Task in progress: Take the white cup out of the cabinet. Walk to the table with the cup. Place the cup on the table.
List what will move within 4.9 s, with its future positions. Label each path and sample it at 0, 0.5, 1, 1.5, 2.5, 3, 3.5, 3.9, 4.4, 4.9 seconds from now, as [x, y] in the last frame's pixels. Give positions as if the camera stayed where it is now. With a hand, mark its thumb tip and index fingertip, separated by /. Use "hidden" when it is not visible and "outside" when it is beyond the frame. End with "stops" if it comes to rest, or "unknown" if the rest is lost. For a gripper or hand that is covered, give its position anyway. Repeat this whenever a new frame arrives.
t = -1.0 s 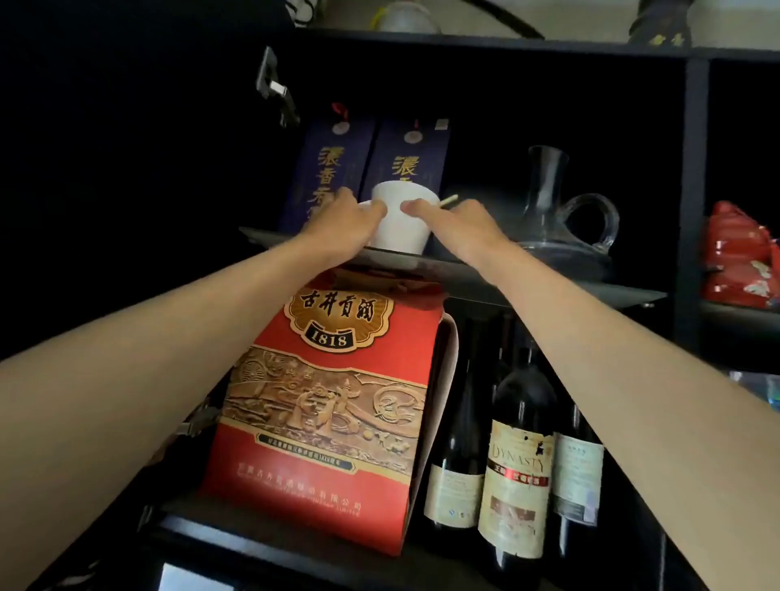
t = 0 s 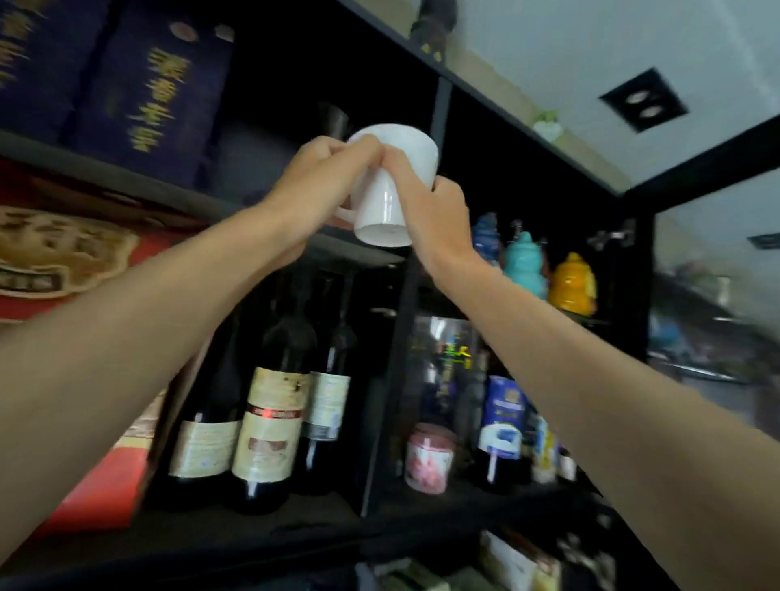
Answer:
white ceramic cup with spoon: [392, 186] outside hidden hidden hidden hidden hidden hidden hidden hidden
left hand: [380, 149]/[377, 154] outside unknown
right hand: [381, 147]/[397, 189] outside unknown

